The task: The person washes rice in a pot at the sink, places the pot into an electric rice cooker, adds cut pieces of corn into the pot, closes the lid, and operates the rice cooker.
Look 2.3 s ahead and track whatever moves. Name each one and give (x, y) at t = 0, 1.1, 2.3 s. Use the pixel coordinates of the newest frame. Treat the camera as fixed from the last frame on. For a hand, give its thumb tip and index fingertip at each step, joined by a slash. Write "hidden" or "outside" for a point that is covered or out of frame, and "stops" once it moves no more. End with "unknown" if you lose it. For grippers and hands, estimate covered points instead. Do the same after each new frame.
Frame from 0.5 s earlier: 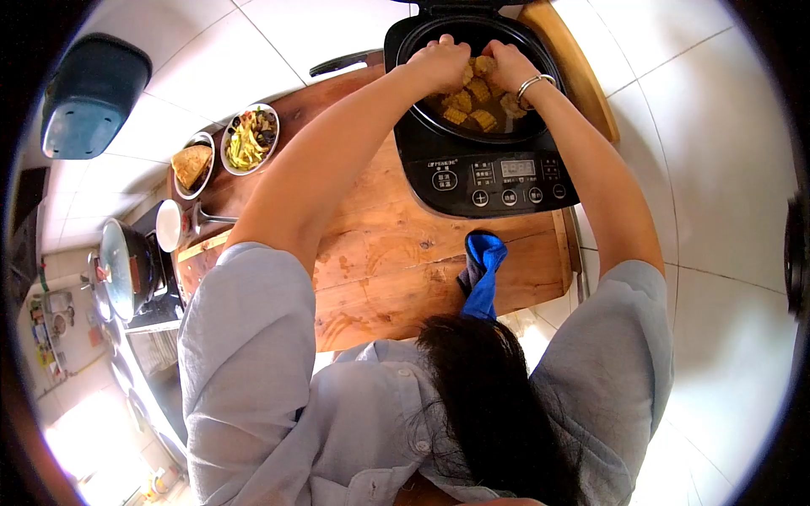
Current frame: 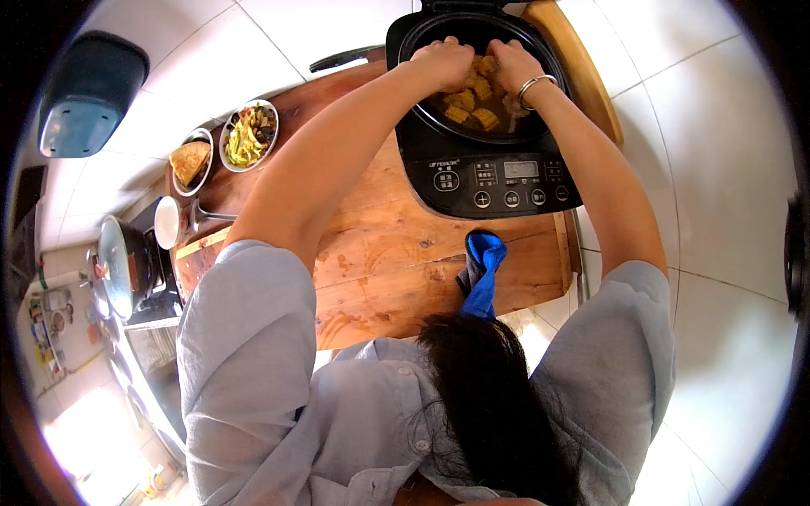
left hand: (457, 81)/(462, 55) (443, 108)/(433, 55) (422, 137)/(389, 108)
right hand: (499, 70)/(491, 52) (540, 34)/(546, 1) (586, 135)/(585, 126)

